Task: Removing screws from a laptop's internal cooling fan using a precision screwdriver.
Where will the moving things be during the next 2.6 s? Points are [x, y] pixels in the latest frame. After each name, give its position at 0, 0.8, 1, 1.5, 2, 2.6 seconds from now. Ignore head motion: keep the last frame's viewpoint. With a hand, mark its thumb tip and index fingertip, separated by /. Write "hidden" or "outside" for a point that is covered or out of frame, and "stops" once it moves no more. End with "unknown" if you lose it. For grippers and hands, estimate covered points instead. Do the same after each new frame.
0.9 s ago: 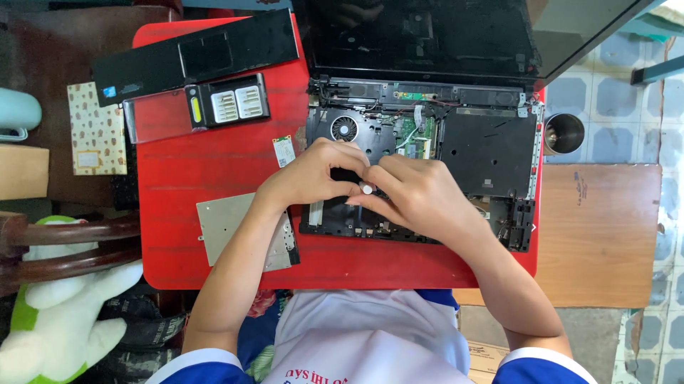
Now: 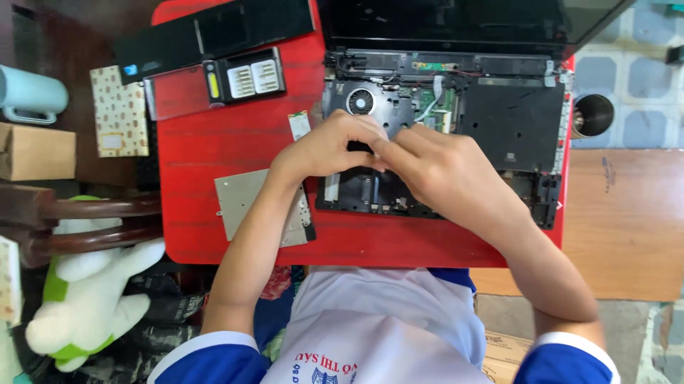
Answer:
left hand: [387, 167]/[389, 169] [386, 160]/[379, 164] [375, 160]/[374, 169] [386, 173]/[392, 158] [389, 173]/[377, 161] [379, 166]/[387, 156]
right hand: [384, 154]/[393, 164] [380, 145]/[393, 149] [370, 150]/[381, 157] [394, 166]/[392, 166] [363, 150]/[389, 157] [394, 158]/[395, 171]

